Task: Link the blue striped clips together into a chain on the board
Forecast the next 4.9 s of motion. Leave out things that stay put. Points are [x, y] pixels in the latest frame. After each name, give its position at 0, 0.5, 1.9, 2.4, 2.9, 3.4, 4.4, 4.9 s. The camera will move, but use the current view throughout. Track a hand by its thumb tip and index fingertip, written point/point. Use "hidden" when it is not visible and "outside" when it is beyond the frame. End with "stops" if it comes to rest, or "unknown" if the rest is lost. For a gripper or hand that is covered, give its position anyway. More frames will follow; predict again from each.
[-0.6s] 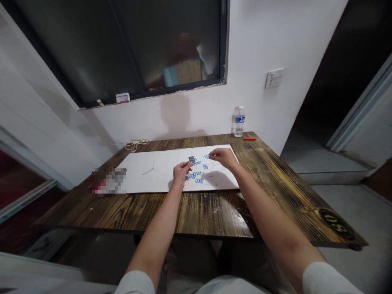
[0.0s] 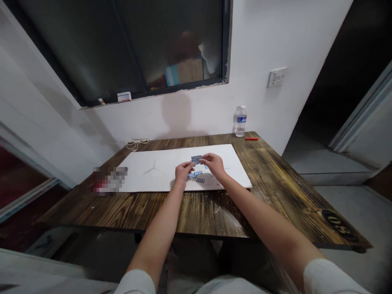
right hand: [199, 159]/[201, 158] [198, 159]/[201, 162] [197, 161]/[200, 162] [218, 162]/[218, 162] [228, 171]/[227, 167] [226, 168]/[226, 166] [201, 158]/[203, 160] [198, 161]/[200, 163]

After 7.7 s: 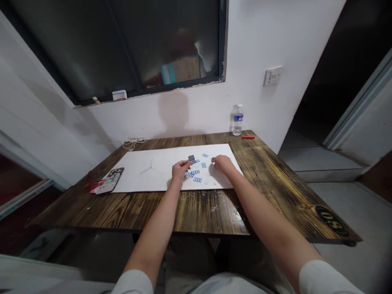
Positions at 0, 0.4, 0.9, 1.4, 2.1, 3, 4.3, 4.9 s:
stack of blue striped clips: [191, 158] [192, 159] [192, 159] [192, 159] [194, 160] [194, 160] [193, 159] [198, 162]
blue striped clip: hidden hidden hidden [214, 162] [197, 160] hidden hidden hidden
left hand: [192, 161]/[190, 162] [193, 162]/[191, 162] [193, 162]/[191, 162] [193, 162]/[191, 162] [195, 163]/[192, 164] [195, 164]/[193, 164] [194, 162]/[192, 163] [200, 165]/[197, 166]
right hand: [216, 164]/[213, 162] [215, 164]/[214, 164] [210, 163]/[211, 159] [215, 161]/[212, 160] [197, 161]/[201, 161] [195, 163]/[198, 161] [207, 188]/[208, 187] [206, 168]/[208, 169]

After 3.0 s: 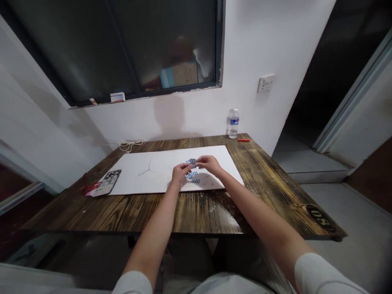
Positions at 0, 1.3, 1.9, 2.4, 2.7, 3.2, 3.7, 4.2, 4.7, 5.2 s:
stack of blue striped clips: [192, 162] [192, 161] [197, 163] [204, 170] [205, 171] [205, 172] [194, 163] stops
left hand: [194, 165]/[192, 166] [193, 164]/[191, 165] [198, 167]/[196, 168] [204, 173]/[201, 173] [205, 175]/[203, 175] [204, 174]/[203, 174] [196, 166]/[194, 166] stops
right hand: [194, 165]/[196, 163] [205, 189]/[206, 189] [205, 169]/[207, 171] [206, 166]/[209, 169] [206, 167]/[210, 169] [205, 167]/[209, 168] [208, 176]/[205, 172] [209, 178]/[205, 176] stops

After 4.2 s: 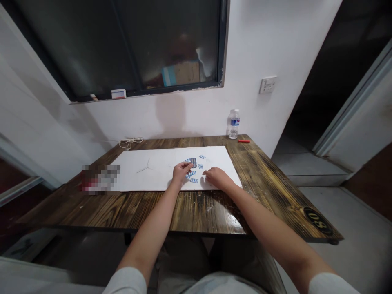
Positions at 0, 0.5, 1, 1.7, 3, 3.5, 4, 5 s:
stack of blue striped clips: [193, 162] [192, 161] [193, 161] [193, 162] [192, 162] [199, 164] [201, 167] [192, 160]
left hand: [195, 164]/[192, 164] [194, 164]/[192, 164] [194, 164]/[192, 164] [194, 164]/[192, 165] [193, 164]/[191, 164] [198, 168]/[196, 168] [200, 171]/[198, 171] [192, 163]/[191, 164]
right hand: [208, 177]/[204, 175] [208, 178]/[204, 176] [209, 178]/[205, 177] [208, 179]/[204, 179] [209, 175]/[201, 171] [203, 168]/[205, 170] [201, 170]/[204, 172] [194, 192]/[193, 186]

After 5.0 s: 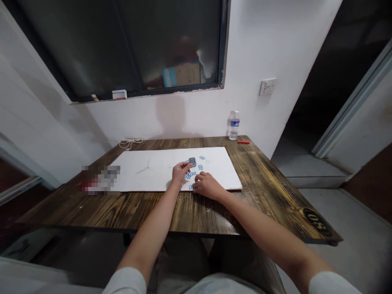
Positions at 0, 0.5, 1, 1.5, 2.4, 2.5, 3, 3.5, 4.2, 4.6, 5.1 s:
stack of blue striped clips: [192, 161] [192, 161] [192, 161] [199, 165] [203, 169] [203, 169] [197, 164] [185, 158] stops
blue striped clip: [192, 187] [193, 188] [196, 175] [201, 170] hidden hidden hidden hidden hidden hidden hidden
left hand: [193, 164]/[191, 164] [193, 164]/[191, 165] [193, 164]/[191, 165] [199, 169]/[196, 169] [203, 175]/[201, 172] [203, 175]/[201, 172] [198, 168]/[195, 167] [187, 161]/[185, 161] stops
right hand: [194, 192]/[193, 187] [195, 187]/[195, 188] [198, 177]/[196, 173] [205, 167]/[205, 165] [202, 170]/[206, 171] [202, 170]/[206, 171] [204, 168]/[205, 170] [200, 178]/[198, 178] [193, 173]/[193, 172] stops

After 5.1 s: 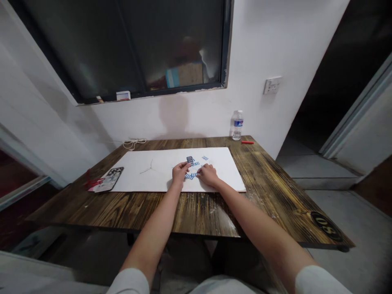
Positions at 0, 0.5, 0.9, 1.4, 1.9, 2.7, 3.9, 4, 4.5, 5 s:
stack of blue striped clips: [189, 159] [190, 159] [190, 160] [191, 160] [197, 163] [191, 159] [179, 156] stops
blue striped clip: [194, 175] [195, 174] [196, 169] [201, 160] hidden hidden hidden hidden hidden hidden
left hand: [191, 163]/[189, 163] [191, 163]/[189, 163] [192, 163]/[189, 163] [192, 164]/[190, 164] [198, 167]/[195, 167] [192, 163]/[190, 163] [181, 158]/[179, 159] stops
right hand: [197, 175]/[198, 173] [198, 175]/[198, 173] [199, 170]/[198, 168] [202, 163]/[202, 165] [199, 166]/[201, 168] [196, 167]/[195, 171] [194, 179]/[193, 180] [194, 180]/[194, 181] [194, 178]/[192, 178] [197, 173]/[192, 173]

